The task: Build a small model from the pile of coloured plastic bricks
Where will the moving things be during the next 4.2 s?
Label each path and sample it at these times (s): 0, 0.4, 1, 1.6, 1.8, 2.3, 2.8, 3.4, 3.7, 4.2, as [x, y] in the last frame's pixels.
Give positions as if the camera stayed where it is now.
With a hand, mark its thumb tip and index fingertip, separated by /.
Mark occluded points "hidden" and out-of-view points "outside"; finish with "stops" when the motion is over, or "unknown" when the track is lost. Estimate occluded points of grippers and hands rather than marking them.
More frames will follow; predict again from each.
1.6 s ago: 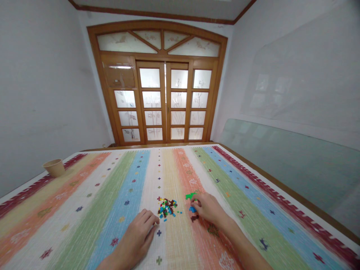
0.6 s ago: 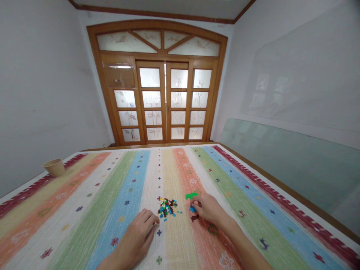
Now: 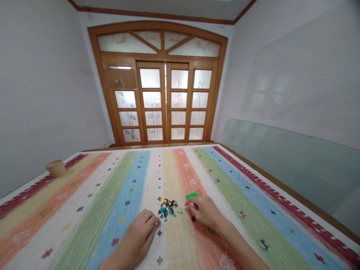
small blue brick: hidden hidden hidden hidden hidden [156, 223] [157, 223] [159, 226] [161, 228] [163, 231]
left hand: [156, 224]/[160, 229] [157, 225]/[165, 223] [156, 226]/[165, 214] [156, 227]/[168, 217] [157, 225]/[166, 221] [156, 223]/[161, 223] [155, 222]/[156, 225] [154, 226]/[158, 232] [154, 228]/[158, 234] [158, 230]/[160, 238]
right hand: [189, 207]/[185, 208] [180, 219]/[177, 219] [179, 220]/[176, 220] [179, 222]/[176, 221] [180, 222]/[176, 222] [179, 223]/[175, 222] [178, 223]/[174, 221] [176, 225]/[173, 224] [172, 230]/[169, 228] [168, 237]/[164, 235]

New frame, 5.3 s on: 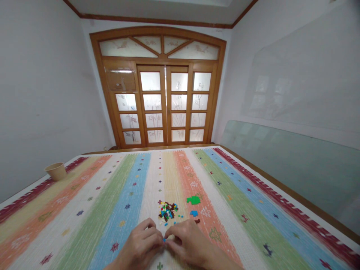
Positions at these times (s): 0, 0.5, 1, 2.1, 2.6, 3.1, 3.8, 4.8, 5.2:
small blue brick: [164, 241] [174, 221] [187, 208] hidden hidden hidden hidden hidden hidden
left hand: [162, 241]/[164, 249] [156, 227]/[158, 234] [159, 230]/[164, 221] [156, 232]/[163, 238] [156, 232]/[162, 238] [156, 232]/[163, 238] [157, 232]/[163, 237] [157, 233]/[168, 225] [158, 232]/[168, 223]
right hand: [170, 242]/[165, 244] [177, 223]/[174, 221] [191, 210]/[189, 209] [204, 214]/[200, 214] [204, 214]/[199, 213] [203, 214]/[199, 213] [192, 211]/[188, 211] [175, 237]/[170, 226] [175, 237]/[170, 228]

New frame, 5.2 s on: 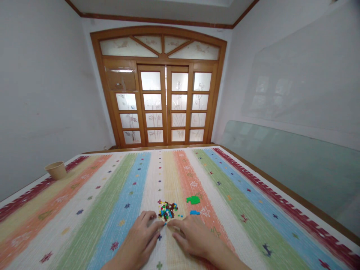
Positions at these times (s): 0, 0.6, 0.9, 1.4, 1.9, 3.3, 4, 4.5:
left hand: [158, 231]/[167, 223] [157, 232]/[168, 223] [156, 232]/[167, 216] [155, 230]/[166, 213] [156, 232]/[168, 218] [153, 233]/[170, 227] [155, 240]/[174, 229] [155, 233]/[171, 223]
right hand: [175, 237]/[169, 227] [173, 238]/[168, 229] [174, 234]/[169, 228] [174, 232]/[170, 228] [174, 231]/[171, 231] [175, 231]/[169, 229] [173, 230]/[170, 231] [176, 226]/[172, 226]

